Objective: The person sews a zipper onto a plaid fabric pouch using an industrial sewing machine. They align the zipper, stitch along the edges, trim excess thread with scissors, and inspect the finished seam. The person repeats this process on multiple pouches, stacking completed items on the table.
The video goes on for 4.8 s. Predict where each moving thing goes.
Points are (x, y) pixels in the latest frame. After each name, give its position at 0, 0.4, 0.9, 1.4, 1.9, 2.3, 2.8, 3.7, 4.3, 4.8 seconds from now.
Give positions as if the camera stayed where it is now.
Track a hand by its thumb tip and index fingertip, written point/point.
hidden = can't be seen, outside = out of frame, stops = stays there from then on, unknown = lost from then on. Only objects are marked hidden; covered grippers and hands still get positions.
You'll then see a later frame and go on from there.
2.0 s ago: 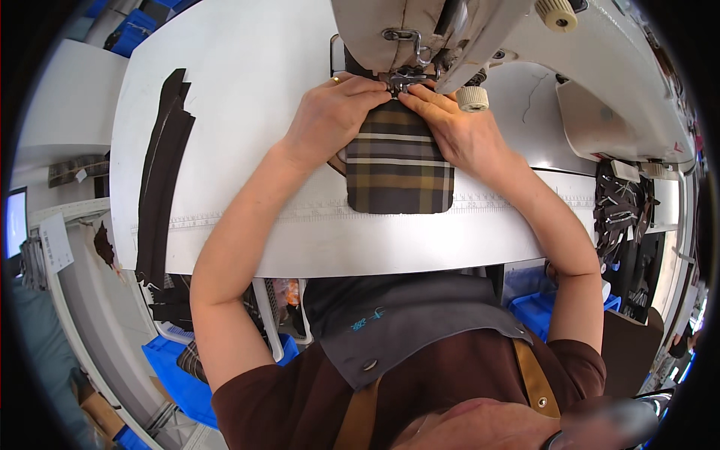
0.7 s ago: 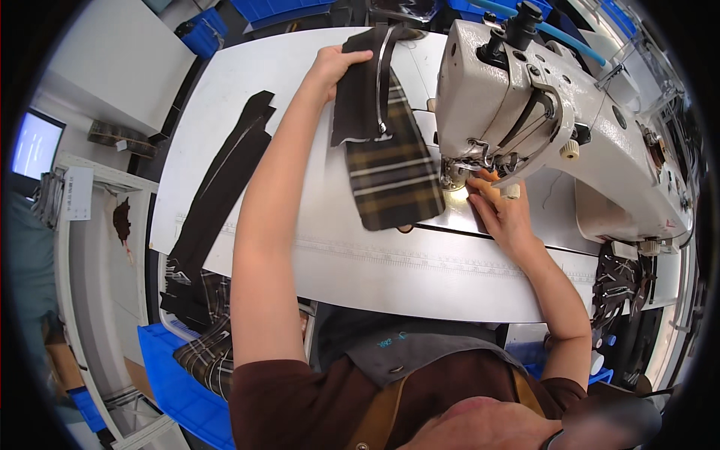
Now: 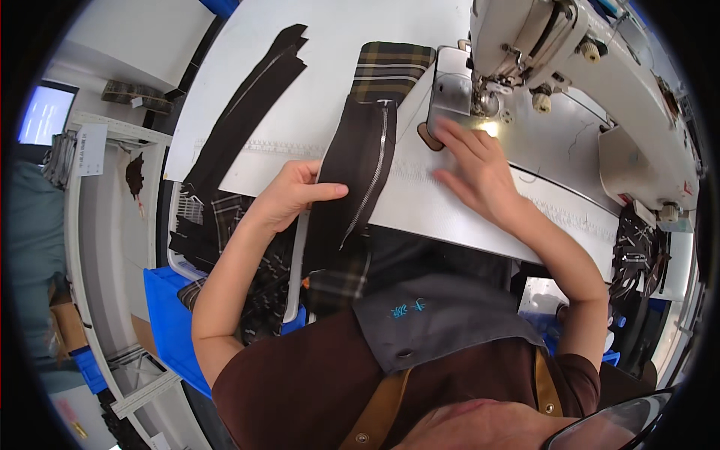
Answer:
plaid fabric panel: (377, 96) (377, 117) (441, 130) (465, 171) (438, 161) (503, 156) (477, 187) (475, 171) (470, 177) (458, 169)
dark zipper with metal teeth: (377, 174) (381, 188) (454, 212) (454, 227) (399, 190) (472, 189) (485, 202) (453, 210) (455, 210) (437, 205)
dark brown fabric strip: (341, 174) (351, 203) (425, 191) (427, 205) (374, 169) (435, 181) (428, 247) (407, 205) (403, 216) (400, 204)
metal thread snips on a cord: hidden hidden hidden hidden hidden hidden hidden hidden (524, 310) (562, 243)
left hand: (345, 184)/(351, 173) (384, 150)/(380, 140) (445, 196)/(444, 180) (447, 225)/(450, 219) (401, 178)/(406, 172) (461, 164)/(454, 132) (462, 174)/(474, 152) (441, 161)/(441, 155) (438, 160)/(440, 152) (430, 149)/(433, 140)
right hand: (442, 165)/(444, 138) (405, 169)/(395, 148) (515, 149)/(484, 143) (521, 151)/(504, 149) (560, 130)/(543, 122) (495, 177)/(475, 167) (491, 170)/(483, 175) (548, 270)/(553, 261) (679, 273)/(675, 271) (651, 221)/(649, 228)

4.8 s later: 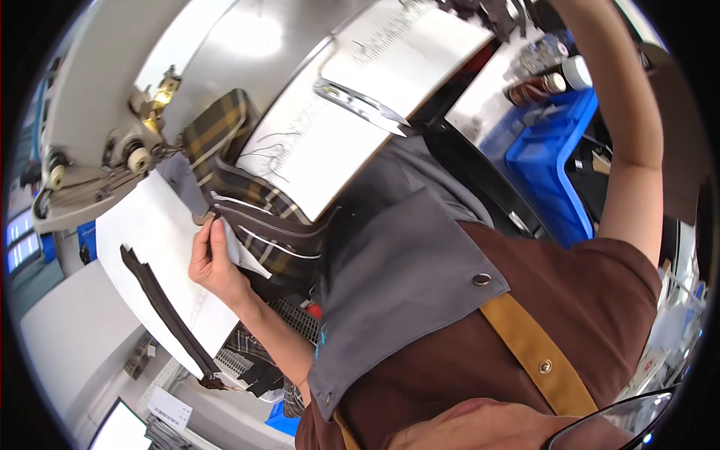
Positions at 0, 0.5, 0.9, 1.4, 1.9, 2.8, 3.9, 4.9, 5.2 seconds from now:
plaid fabric panel: (248, 191) (247, 195) (224, 188) (220, 193) (215, 193) (237, 176) (320, 152) (324, 133) (255, 200)
dark zipper with metal teeth: (272, 227) (268, 215) (252, 214) (236, 211) (233, 213) (242, 156) (373, 107) (383, 120) (302, 173)
dark brown fabric strip: (253, 268) (271, 274) (259, 261) (241, 250) (227, 218) (253, 272) (175, 313) (195, 330) (195, 330)
metal thread snips on a cord: (360, 107) (321, 124) (280, 249) (254, 237) (251, 239) (258, 218) (257, 62) hidden hidden
left hand: (215, 223)/(211, 215) (228, 218)/(220, 212) (231, 222)/(219, 217) (229, 230)/(215, 226) (232, 230)/(215, 227) (201, 251)/(195, 241) (177, 300)/(144, 300) (256, 97)/(264, 93) (245, 189)/(251, 171)
right hand: outside (352, 106)/(330, 100) (262, 212)/(252, 243) (244, 211)/(252, 258) (238, 219)/(248, 252) (260, 237)/(251, 218) (281, 64)/(278, 45) (326, 87)/(322, 81) (312, 179)/(302, 161)

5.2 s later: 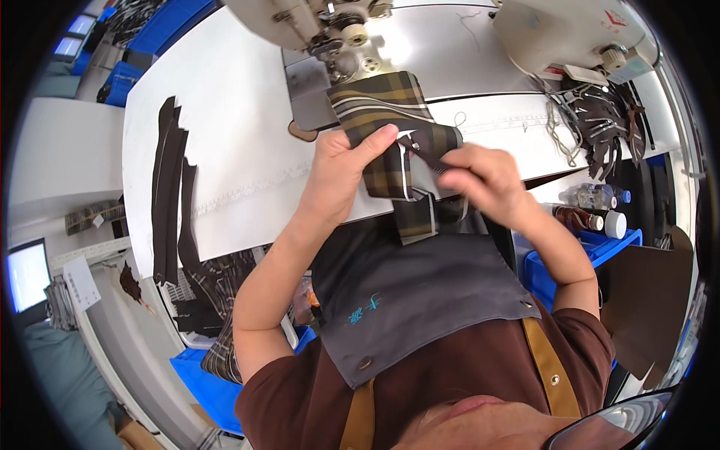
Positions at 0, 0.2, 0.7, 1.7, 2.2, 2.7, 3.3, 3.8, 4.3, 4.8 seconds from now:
plaid fabric panel: (391, 152) (391, 173) (386, 183) (380, 178) (405, 230) (430, 238) (335, 228) (204, 181) (192, 177) (192, 177)
dark zipper with metal teeth: (436, 164) (443, 142) (408, 152) (518, 75) stops
left hand: (396, 137)/(405, 129) (375, 148)/(385, 138) (347, 158)/(355, 145) (361, 193)/(358, 160) (373, 245)/(379, 243) (408, 261)/(415, 267) (289, 229)/(263, 188) (151, 131)/(136, 122) (327, 226)/(331, 215) (285, 145)/(286, 143)
right hand: (444, 174)/(447, 156) (457, 144)/(457, 137) (424, 146)/(439, 160) (371, 155)/(358, 149) (447, 226)/(443, 214) (476, 207)/(479, 206) (560, 174)/(554, 161) (376, 172)/(369, 120) (328, 207)/(301, 155) (408, 192)/(395, 154)

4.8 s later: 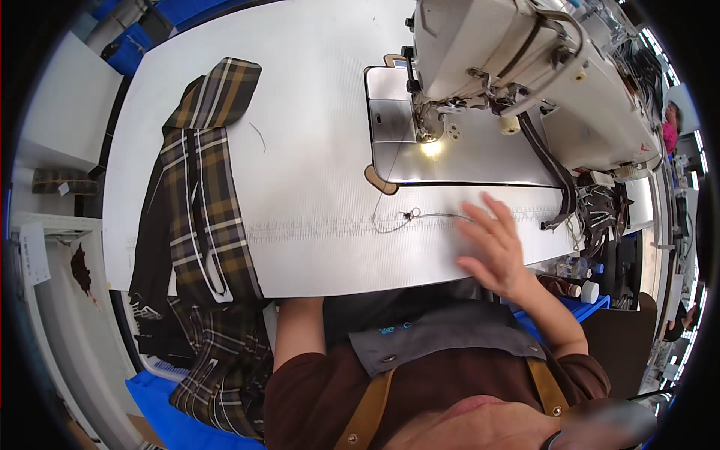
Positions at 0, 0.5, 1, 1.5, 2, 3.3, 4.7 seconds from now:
metal bobbin case with bobbin: hidden hidden hidden hidden hidden (477, 242) (445, 264)
left hand: (298, 173)/(298, 171) (299, 162)/(299, 159) (302, 158)/(303, 156) (301, 155)/(303, 153) (301, 178)/(304, 171) (474, 260)/(476, 212) (450, 271)/(452, 251)
right hand: (457, 262)/(458, 226) (486, 247)/(486, 227) (485, 246)/(487, 228) unknown

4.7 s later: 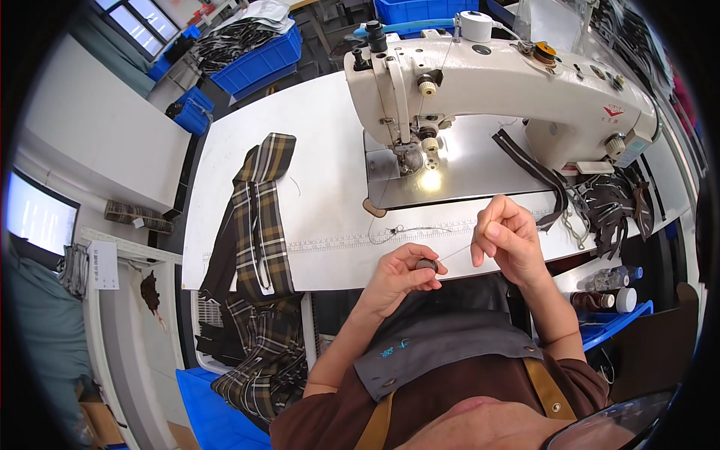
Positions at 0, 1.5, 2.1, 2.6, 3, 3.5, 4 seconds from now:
metal bobbin case with bobbin: (426, 267) (455, 251) (426, 257) (436, 262) (441, 264) (439, 270) (427, 285)
left hand: (430, 272)/(433, 256) (442, 249)/(451, 234) (412, 251)/(434, 234) (425, 257)/(439, 239) (425, 256)/(444, 248) (422, 257)/(444, 249) (416, 279)/(435, 265)
right hand: (490, 224)/(487, 230) (445, 200)/(445, 160) (461, 250)/(450, 246) (442, 270)/(432, 250) (440, 270)/(437, 256) (457, 226)/(454, 246) (467, 228)/(474, 255)

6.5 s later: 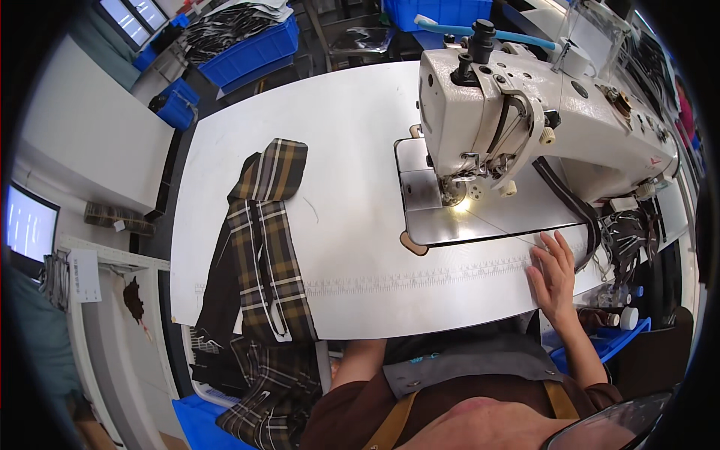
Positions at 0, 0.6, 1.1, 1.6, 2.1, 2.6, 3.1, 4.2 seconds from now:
dark sewing thread: (501, 226) (502, 230) (467, 285) (467, 285) (426, 259) (430, 250) (428, 236) (446, 255)
left hand: (370, 278)/(371, 273) (368, 284)/(368, 279) (410, 307)/(405, 295) (449, 252)/(453, 221) (412, 198)/(400, 187) (408, 169)/(402, 172) (414, 153)/(410, 151) (442, 289)/(438, 288)
right hand: (534, 271)/(539, 252) (534, 272)/(538, 252) (494, 355)/(483, 324) (678, 122)/(674, 111) (667, 114)/(664, 106) (680, 141)/(674, 137) (682, 139)/(675, 135) (629, 175)/(627, 157)

